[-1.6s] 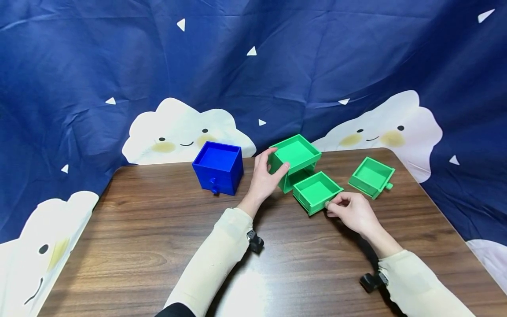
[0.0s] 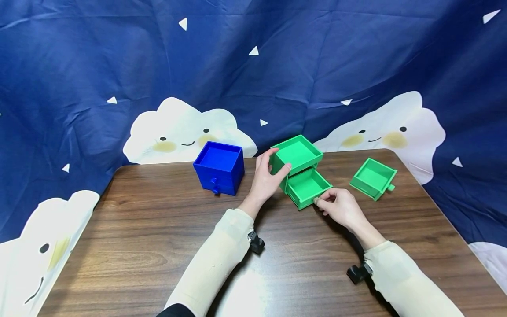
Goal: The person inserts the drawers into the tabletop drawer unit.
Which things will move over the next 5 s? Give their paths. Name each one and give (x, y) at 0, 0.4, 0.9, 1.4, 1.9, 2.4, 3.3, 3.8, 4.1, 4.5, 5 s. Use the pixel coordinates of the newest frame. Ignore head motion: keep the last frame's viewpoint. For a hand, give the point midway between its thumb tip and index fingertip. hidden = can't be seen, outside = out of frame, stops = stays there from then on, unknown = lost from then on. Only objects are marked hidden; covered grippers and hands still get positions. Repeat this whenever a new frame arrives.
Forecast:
green plastic drawer: (307, 188) (305, 186) (302, 183) (301, 181) stops
right hand: (322, 202) (318, 199) (316, 193) (312, 188) (309, 185) (310, 185) (321, 189) (327, 192) (334, 192) (342, 192) (354, 192)

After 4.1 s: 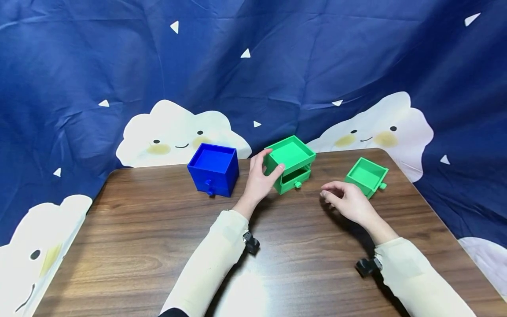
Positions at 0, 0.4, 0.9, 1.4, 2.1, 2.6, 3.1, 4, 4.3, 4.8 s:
right hand: (327, 191) (335, 191) (347, 191) (361, 190) (381, 188) (391, 188) (394, 186) (388, 184) (388, 186) (383, 188)

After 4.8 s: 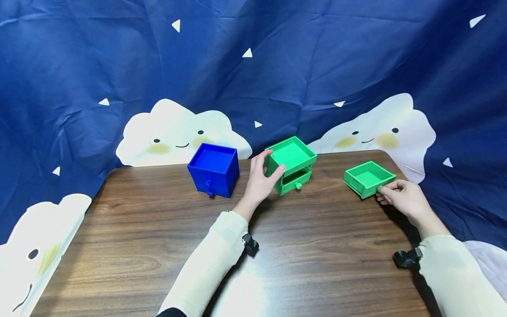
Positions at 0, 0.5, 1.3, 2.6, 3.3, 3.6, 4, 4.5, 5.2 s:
green plastic drawer: (369, 179) (371, 180) (364, 181) (338, 183) (324, 185) (321, 184) (316, 184) (310, 184) (309, 183)
right hand: (384, 190) (385, 193) (379, 195) (354, 198) (342, 199) (337, 199) (332, 199) (326, 198) (326, 196)

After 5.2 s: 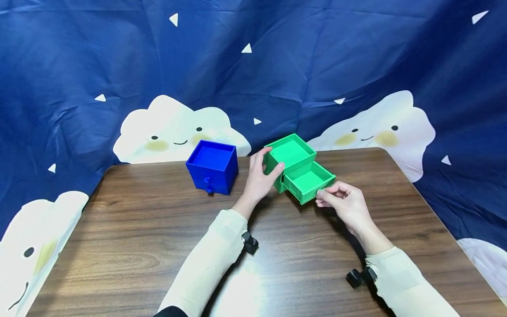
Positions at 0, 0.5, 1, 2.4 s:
green plastic drawer: (309, 181) (307, 180) (306, 180) (298, 174)
right hand: (325, 194) (323, 193) (321, 194) (307, 176)

